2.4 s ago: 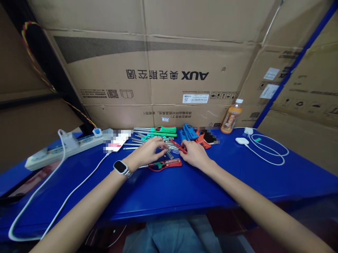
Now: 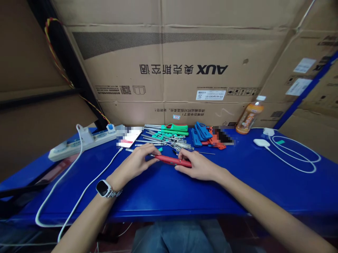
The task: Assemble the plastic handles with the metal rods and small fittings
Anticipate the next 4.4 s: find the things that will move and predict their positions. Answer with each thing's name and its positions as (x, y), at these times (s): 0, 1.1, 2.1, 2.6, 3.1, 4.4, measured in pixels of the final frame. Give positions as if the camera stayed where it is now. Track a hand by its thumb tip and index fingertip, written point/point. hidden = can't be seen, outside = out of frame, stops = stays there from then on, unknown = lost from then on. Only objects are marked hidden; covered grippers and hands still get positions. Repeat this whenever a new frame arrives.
red plastic handle cover half: (172, 160) (143, 159) (155, 159) (160, 159) (160, 155) (165, 155)
red lighter body with metal rod: (172, 162) (144, 160) (157, 152) (162, 158) (161, 155) (166, 154)
small teal collar fitting: (160, 150) hidden (189, 137) (175, 153) (167, 153) (172, 149)
left hand: (160, 159)/(160, 158) (157, 133)/(155, 138) (165, 151)/(162, 155) (169, 154)/(167, 157) (169, 157)/(167, 141) (170, 154)/(176, 144)
right hand: (177, 169)/(178, 163) (164, 149)/(162, 148) (189, 132)/(191, 137) (178, 146)/(181, 146) (169, 151)/(169, 147) (167, 151)/(170, 150)

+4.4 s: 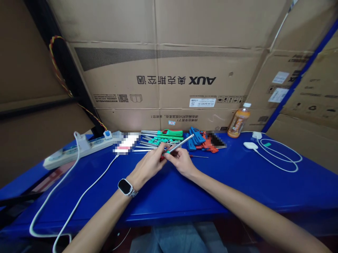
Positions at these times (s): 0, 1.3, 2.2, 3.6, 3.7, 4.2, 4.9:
red plastic handle cover half: (161, 159) (167, 155) (174, 166) (164, 169) stops
red lighter body with metal rod: (162, 158) (165, 156) (173, 169) (163, 171) stops
small teal collar fitting: (167, 153) (153, 137) hidden (143, 172) stops
small screwdriver with dark red handle: (194, 156) (194, 156) hidden (159, 144) (159, 145) (163, 142) (174, 140)
left hand: (166, 158)/(171, 149) (157, 134)/(162, 140) (174, 170)/(172, 164) (158, 153)/(158, 155) (158, 153)/(158, 155) (159, 151)/(160, 151) (165, 154)/(164, 156)
right hand: (163, 155)/(166, 154) (169, 156)/(167, 161) (184, 156)/(182, 155) (159, 145)/(162, 144) (158, 145)/(162, 144) (162, 141)/(167, 140) (173, 138)/(177, 137)

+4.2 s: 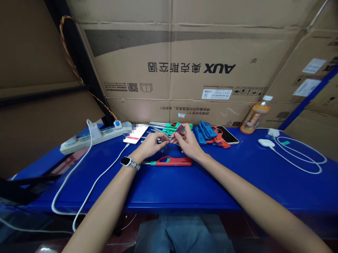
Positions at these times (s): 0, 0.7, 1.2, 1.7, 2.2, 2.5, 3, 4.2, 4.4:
small screwdriver with dark red handle: (177, 133) (187, 132) (186, 132) (195, 133) (190, 136) stops
left hand: (169, 143)/(169, 143) (175, 147)/(173, 149) (175, 147)/(173, 150) (189, 164)/(186, 154) (184, 163)/(182, 156) (184, 162)/(183, 155) (184, 162)/(183, 155) (195, 129)/(188, 130) (195, 129)/(191, 130)
right hand: (174, 133)/(178, 132) (186, 130)/(189, 130) (185, 132)/(188, 131) (191, 132)/(193, 131) (185, 138)/(189, 137) (184, 139)/(188, 139) (181, 140)/(188, 140) (178, 140)/(181, 140) (181, 139)/(182, 139)

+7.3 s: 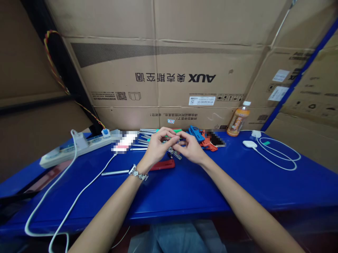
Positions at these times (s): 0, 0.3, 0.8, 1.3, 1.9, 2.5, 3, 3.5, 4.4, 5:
red plastic handle cover half: (162, 164) (162, 164) (162, 164) (166, 162) (166, 163) (166, 163) (166, 163) (161, 165) (168, 126) (171, 125)
red lighter body with metal rod: (161, 167) (161, 167) (161, 167) (166, 163) (165, 164) (166, 165) (165, 164) (160, 167) (167, 127) (170, 127)
small screwdriver with dark red handle: (180, 143) (179, 142) (178, 141) (173, 144) (173, 142) (173, 143) (181, 144) (189, 165) stops
left hand: (179, 137)/(176, 141) (178, 135)/(177, 135) (174, 136)/(176, 133) (175, 165)/(174, 162) (176, 165)/(173, 162) (175, 165)/(172, 162) (172, 165)/(172, 159) (159, 170)/(159, 163) (158, 126)/(161, 125) (161, 128)/(164, 125)
right hand: (170, 145)/(174, 141) (169, 145)/(173, 144) (171, 144)/(173, 144) (167, 142)/(170, 137) (167, 138)/(178, 139) (167, 137)/(173, 140) (174, 142)/(175, 147) (182, 156)/(184, 156) (173, 128)/(173, 126) (183, 127)/(182, 125)

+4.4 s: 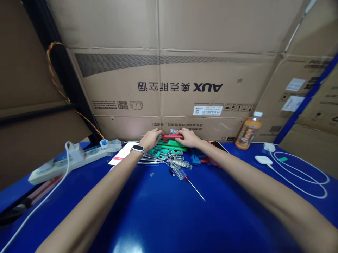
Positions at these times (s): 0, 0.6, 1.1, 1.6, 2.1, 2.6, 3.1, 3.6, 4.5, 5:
blue plastic handle half: hidden hidden (203, 144) (201, 141) (160, 196) (159, 190) (155, 188) (154, 192) (155, 204) (155, 204)
left hand: (160, 137)/(164, 136) (163, 139)/(167, 136) (191, 148)/(194, 150) (189, 145)/(189, 144) (158, 193)/(160, 178) (160, 186)/(161, 176) (151, 173)/(153, 170) (147, 179)/(148, 182) (152, 164)/(154, 164) (152, 158)/(155, 158)
right hand: (176, 139)/(177, 136) (188, 138)/(186, 136) (198, 149)/(204, 144) (199, 145)/(200, 141) (170, 198)/(166, 183) (166, 185)/(164, 175) (171, 171)/(171, 168) (176, 176)/(178, 170) (171, 158)/(173, 158) (175, 164)/(175, 161)

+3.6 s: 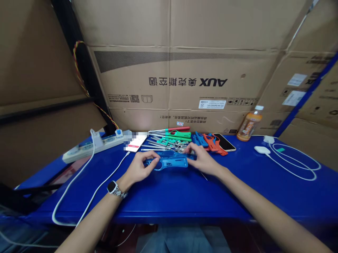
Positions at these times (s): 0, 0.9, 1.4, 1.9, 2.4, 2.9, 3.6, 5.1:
blue plastic handle half: (170, 162) (172, 170) stops
metal rod with wired clear fitting: hidden (169, 148) (170, 148) (172, 146) (172, 150) (168, 157) (164, 161) (167, 164)
left hand: (160, 159)/(160, 162) (162, 150)/(163, 150) (161, 146)/(163, 146) (164, 141)/(165, 142) (166, 151)/(167, 152) (165, 160)/(168, 151) (165, 169)/(170, 171) (166, 180)/(171, 179)
right hand: (183, 159)/(185, 154) (178, 146)/(180, 145) (181, 151)/(182, 148) (185, 143)/(181, 141) (178, 156)/(181, 157) (173, 162)/(176, 166) (172, 162)/(168, 161) (176, 166)/(176, 164)

